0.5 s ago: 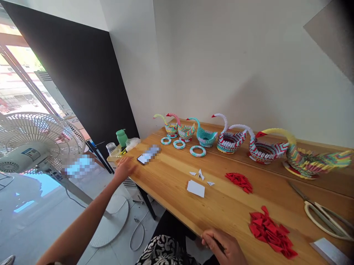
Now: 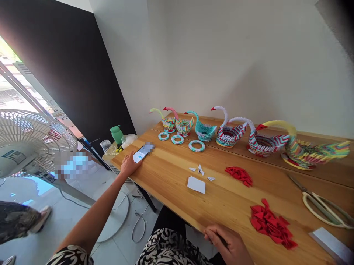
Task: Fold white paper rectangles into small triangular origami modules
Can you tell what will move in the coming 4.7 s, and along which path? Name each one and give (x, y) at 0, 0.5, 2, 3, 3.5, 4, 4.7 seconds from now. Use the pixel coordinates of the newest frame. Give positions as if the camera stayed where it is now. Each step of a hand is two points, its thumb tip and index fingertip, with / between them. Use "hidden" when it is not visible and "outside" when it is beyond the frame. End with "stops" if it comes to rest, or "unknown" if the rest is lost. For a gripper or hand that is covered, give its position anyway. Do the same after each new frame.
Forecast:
white folded paper module: (211, 179) (211, 179) (221, 169) (221, 170) (221, 172) stops
left hand: (142, 160)/(135, 150) (148, 153)/(142, 143) (219, 168)/(220, 171) (219, 167)/(221, 170) (220, 170)/(218, 173) stops

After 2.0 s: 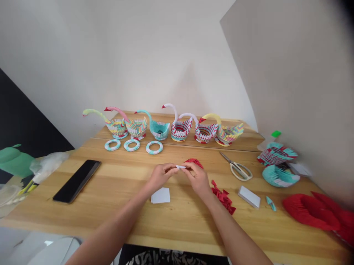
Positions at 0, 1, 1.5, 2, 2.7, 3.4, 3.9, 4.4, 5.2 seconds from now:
right hand: (182, 168)/(181, 167) (184, 170)/(181, 173) (184, 171)/(180, 173) (183, 170)/(180, 166) (184, 173)/(181, 174) (180, 175)/(179, 175) (185, 172)/(182, 173) (186, 171)/(181, 168) (186, 171)/(182, 171)

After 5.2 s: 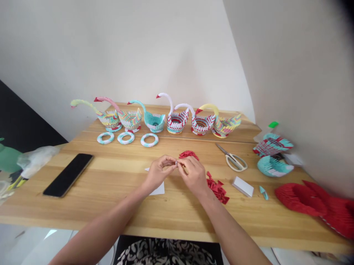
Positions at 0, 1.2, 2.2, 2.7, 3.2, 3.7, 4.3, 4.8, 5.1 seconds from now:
left hand: (178, 166)/(175, 163) (175, 162)/(173, 166) (173, 165)/(173, 168) (174, 168)/(173, 165) (177, 165)/(176, 171) (176, 165)/(175, 168) (176, 163)/(174, 167) (176, 162)/(175, 162) (175, 165)/(177, 164)

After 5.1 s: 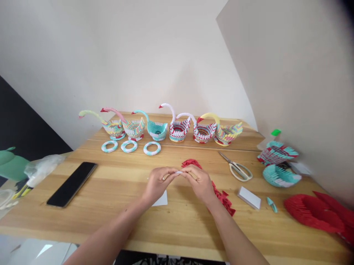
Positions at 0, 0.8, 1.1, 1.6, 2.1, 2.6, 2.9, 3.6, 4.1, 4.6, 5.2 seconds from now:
cream-handled scissors: (236, 167) (236, 167) (236, 167) (236, 167) (236, 167) (236, 167) (236, 167) (233, 167) (220, 163) (189, 176) (183, 182)
white folded paper module: (179, 173) (179, 173) (179, 174) (179, 172) (178, 173) (177, 173) (178, 171) (167, 164) (164, 159) (159, 162) (161, 164)
left hand: (177, 174)/(179, 174) (177, 172)/(177, 173) (179, 172)/(177, 176) (177, 171)/(177, 174) (179, 172)/(177, 174) (174, 172)/(175, 176) (176, 169)/(178, 171) (165, 162)/(168, 162) (161, 158)/(164, 158) (157, 160)/(161, 160) (159, 161)/(163, 162)
right hand: (182, 172)/(178, 174) (183, 173)/(180, 175) (184, 172)/(180, 176) (183, 172)/(180, 175) (181, 173)/(179, 175) (180, 173)/(178, 176) (180, 172)/(179, 175) (233, 166)/(234, 169) (226, 172)/(222, 163) (188, 178)/(181, 167) (185, 183)/(178, 175)

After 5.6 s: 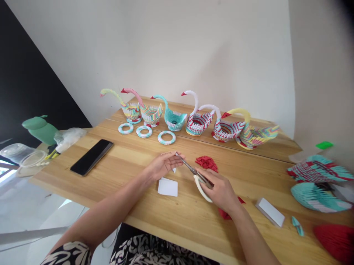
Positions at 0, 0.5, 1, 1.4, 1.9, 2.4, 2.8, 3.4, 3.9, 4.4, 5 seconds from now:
right hand: (200, 180)/(194, 170) (198, 181)/(192, 170) (195, 181)/(189, 169) (193, 183)/(190, 171) (194, 184)/(189, 173) (196, 181)/(190, 170) (190, 183)/(187, 173) (196, 183)/(190, 171) (197, 182)/(191, 170) (194, 184)/(189, 173) (195, 184)/(188, 173)

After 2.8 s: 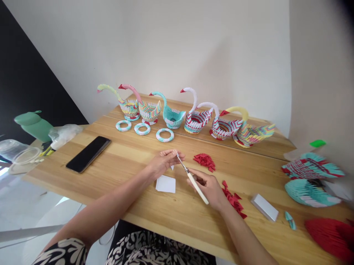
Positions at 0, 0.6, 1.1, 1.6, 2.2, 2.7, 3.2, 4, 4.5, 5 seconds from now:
cream-handled scissors: (191, 178) (193, 177) (193, 177) (195, 178) (194, 178) (192, 177) (192, 179) (243, 167) stops
white folded paper module: (176, 153) (173, 150) (176, 153) (174, 151) (175, 151) (177, 153) (177, 154) (175, 153) (186, 154) (188, 164)
left hand: (178, 152)/(180, 154) (173, 148)/(176, 150) (179, 151)/(182, 154) (175, 149)/(178, 151) (176, 149)/(178, 151) (179, 151)/(181, 153) (177, 151)/(179, 153) (176, 150)/(176, 154) (175, 146)/(177, 149) (171, 165)/(174, 162)
right hand: (188, 180)/(185, 170) (194, 180)/(188, 168) (195, 178)/(189, 167) (192, 181)/(187, 170) (193, 180)/(187, 169) (194, 178)/(188, 167) (194, 181)/(187, 170) (185, 161)/(182, 153) (187, 156)/(184, 155) (188, 165)/(186, 165)

